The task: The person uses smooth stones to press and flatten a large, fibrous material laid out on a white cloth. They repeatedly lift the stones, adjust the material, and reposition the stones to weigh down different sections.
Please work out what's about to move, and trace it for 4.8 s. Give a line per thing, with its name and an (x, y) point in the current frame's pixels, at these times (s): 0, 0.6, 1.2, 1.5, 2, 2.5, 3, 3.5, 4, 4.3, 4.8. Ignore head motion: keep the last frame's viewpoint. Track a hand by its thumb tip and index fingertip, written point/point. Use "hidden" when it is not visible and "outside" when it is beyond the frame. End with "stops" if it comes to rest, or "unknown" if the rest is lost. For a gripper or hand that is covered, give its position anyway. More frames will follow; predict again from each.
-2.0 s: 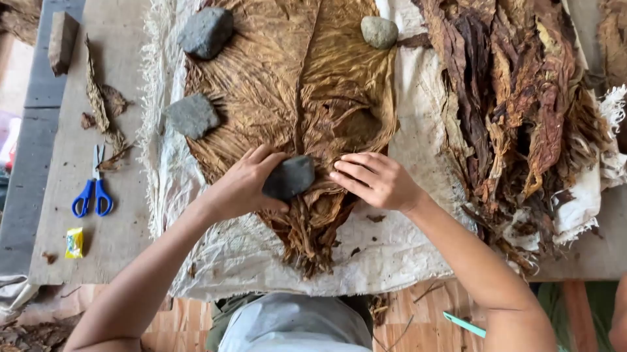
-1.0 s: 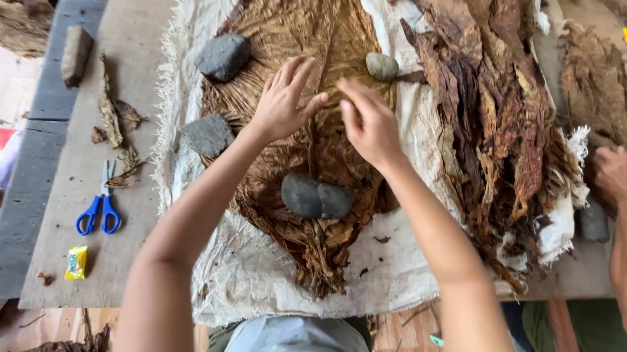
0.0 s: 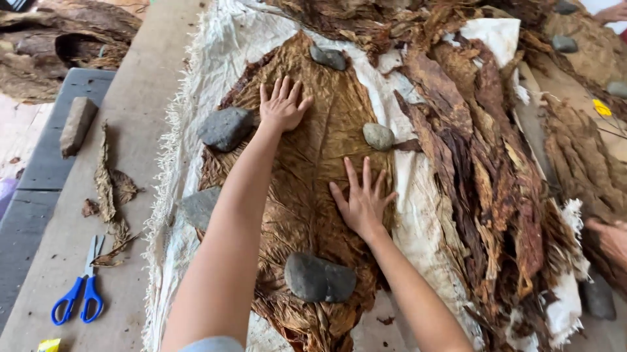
large oblong dark stone: (319, 279) (319, 279) (319, 279) (319, 279) (319, 279) (319, 279) (319, 279) (319, 279) (341, 247) (320, 256) (319, 281)
left hand: (313, 99)/(299, 84) (293, 66)/(286, 63) (314, 93)/(301, 75) (327, 119)/(305, 99) (329, 151)/(309, 127) (316, 188)/(307, 161) (290, 268)/(288, 227) (225, 276)/(233, 264) (292, 310)/(298, 298) (298, 315)/(306, 309) (304, 305)/(310, 278)
right hand: (331, 184)/(347, 158) (330, 187)/(345, 162) (330, 189)/(345, 163) (333, 190)/(347, 166) (336, 189)/(350, 163) (351, 199)/(361, 172) (354, 199)/(365, 173) (356, 244)/(354, 234) (328, 281)/(330, 242) (314, 297)/(313, 235) (361, 309)/(354, 281)

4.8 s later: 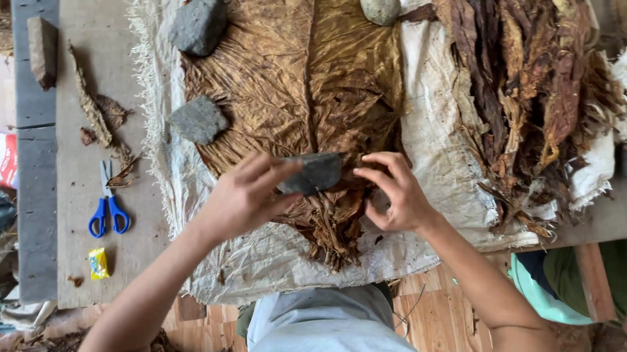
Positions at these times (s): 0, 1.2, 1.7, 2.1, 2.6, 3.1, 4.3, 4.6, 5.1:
large oblong dark stone: (312, 173) (324, 180) stops
large brown tobacco leaf: hidden hidden (476, 13) outside outside hidden (313, 5) (323, 11) (314, 44)
left hand: (300, 197)/(302, 171) (333, 75)/(329, 52) (302, 37)/(294, 11) (302, 37)/(293, 13) (301, 35)/(291, 12) (298, 36)/(289, 10) (313, 48)/(305, 42) (301, 57)/(299, 51) (301, 79)/(307, 77)
right hand: (364, 198)/(354, 173) (374, 166)/(375, 157) (312, 75)/(311, 42) (434, 15)/(439, 4) outside unknown

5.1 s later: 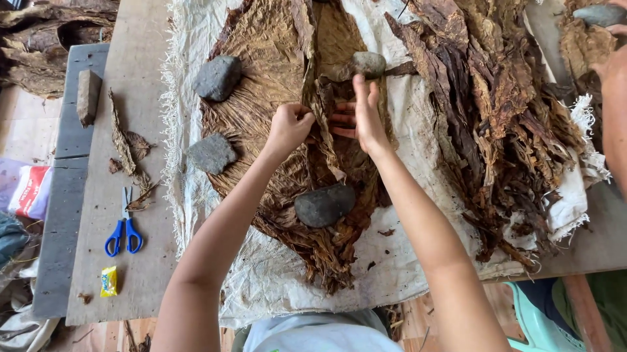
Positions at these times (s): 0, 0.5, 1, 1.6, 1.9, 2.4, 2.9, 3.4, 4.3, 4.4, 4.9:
large oblong dark stone: (325, 205) (325, 205) (325, 205) (328, 201) (348, 211) (385, 215) (301, 202) (316, 206) stops
chunky blue-gray stone: (218, 77) (218, 77) (218, 77) (218, 77) (218, 77) (218, 77) (218, 77) (218, 77) (222, 69) stops
large brown tobacco leaf: (321, 88) (319, 103) (310, 114) (322, 110) (337, 125) (305, 150) (278, 140) (287, 121) (286, 100) (287, 100) (281, 107)
left hand: (309, 116)/(315, 115) (295, 133)/(311, 125) (290, 141)/(277, 127) (342, 134)/(340, 110) (345, 164)/(338, 138) (307, 198)/(292, 176) (282, 235)/(268, 201) (250, 93)/(247, 84) (256, 78)/(240, 83) (256, 83)/(240, 83) (239, 84)/(232, 88)
right hand: (355, 80)/(371, 82) (348, 125)/(335, 113) (368, 145)/(378, 132) (336, 223)/(326, 179) (356, 243)/(350, 198) (401, 251)/(368, 191) (305, 227)/(303, 184) (272, 65)/(278, 66) (329, 56)/(330, 45) (330, 59)/(330, 47) (310, 68)/(305, 50)

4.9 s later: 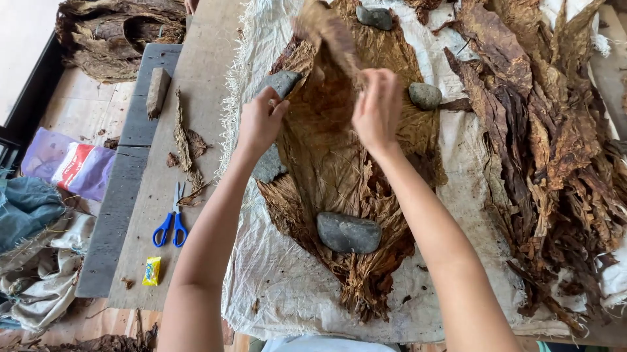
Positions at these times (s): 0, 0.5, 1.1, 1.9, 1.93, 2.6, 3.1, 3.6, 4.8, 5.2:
chunky blue-gray stone: (278, 85) (272, 88) (272, 88) (274, 86) (276, 86) (300, 33) (285, 49) (305, 67) (286, 69) (286, 69)
flat rough gray stone: (268, 164) (265, 162) (292, 145) (271, 129) stops
round pale stone: (424, 96) (424, 96) (424, 96) (424, 96) (424, 96) (424, 96) (424, 96) (424, 96) (422, 98) (422, 46)
large brown tobacco leaf: (328, 132) (321, 142) (323, 156) (326, 133) (327, 132) (331, 136) (331, 129) (345, 134) (323, 133) (341, 149)
left hand: (289, 103)/(281, 106) (284, 180)/(266, 152) (299, 165)/(288, 130) (282, 110)/(264, 80) (283, 110)/(265, 82) (291, 32)/(298, 43) (289, 59)/(283, 41) (306, 90)/(298, 47) (418, 120)/(425, 90) (420, 19)/(416, 36)
right hand: (359, 97)/(358, 80) (287, 151)/(275, 136) (260, 118)/(263, 124) (335, 39)/(336, 27) (335, 40)/(336, 29) (340, 24)/(340, 17) (390, 33)/(387, 38) (412, 57)/(422, 55) (329, 95)/(343, 90) (391, 63)/(400, 68)

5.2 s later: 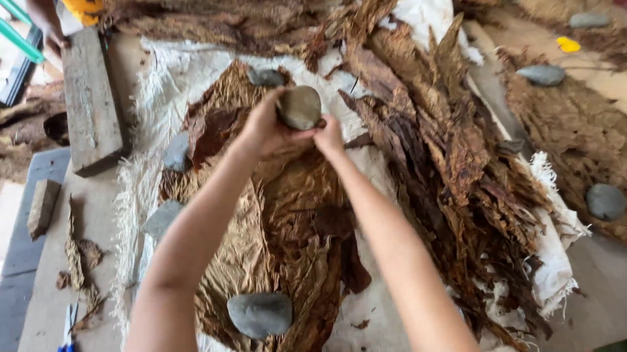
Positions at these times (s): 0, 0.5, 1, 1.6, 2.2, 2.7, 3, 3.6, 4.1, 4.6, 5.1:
round pale stone: (300, 108) (274, 160) (334, 147) (326, 155) stops
small dark gray stone: (265, 76) (265, 76) (265, 76) (277, 75) (271, 71) (202, 103) (91, 154) (186, 139) (238, 57) (232, 80) (232, 80)
large brown tobacco leaf: (269, 210) (269, 222) (276, 223) (284, 217) (276, 224) (269, 224) (255, 224) (257, 209) (258, 191) (272, 201) (270, 213)
left hand: (288, 85)/(298, 96) (280, 179)/(272, 147) (341, 167)/(338, 135) (276, 87)/(267, 65) (270, 73)/(264, 71) unknown
right hand: (293, 118)/(305, 120) (336, 138)/(333, 129) (348, 139)/(347, 135) (341, 141)/(344, 140) (340, 144)/(350, 137) (344, 134)/(349, 133) (225, 185)/(223, 145) (222, 71)/(212, 69) (236, 124)/(240, 96) (242, 143)/(256, 115) (254, 170)/(266, 138)

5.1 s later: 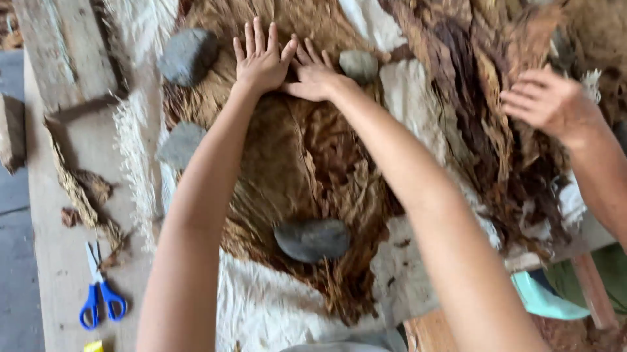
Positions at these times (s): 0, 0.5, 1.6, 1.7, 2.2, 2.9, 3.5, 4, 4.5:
large brown tobacco leaf: (289, 142) (281, 144) (306, 147) (305, 147) (300, 137) (303, 137) (312, 131) (316, 158) (317, 173)
left hand: (296, 46)/(272, 24) (356, 186)/(337, 164) (395, 190)/(389, 162) (402, 170)/(399, 135) (404, 169)/(391, 147) (416, 108)/(449, 113) (424, 168)/(403, 156) (330, 155)/(337, 144) (387, 97)/(363, 112)
right hand: (273, 89)/(282, 50) (357, 207)/(370, 194) (401, 196)/(406, 173) (411, 187)/(414, 170) (418, 162)/(427, 146) (427, 126)/(418, 112) (440, 134)/(440, 116) (429, 108)/(425, 108) (421, 115)/(420, 111)

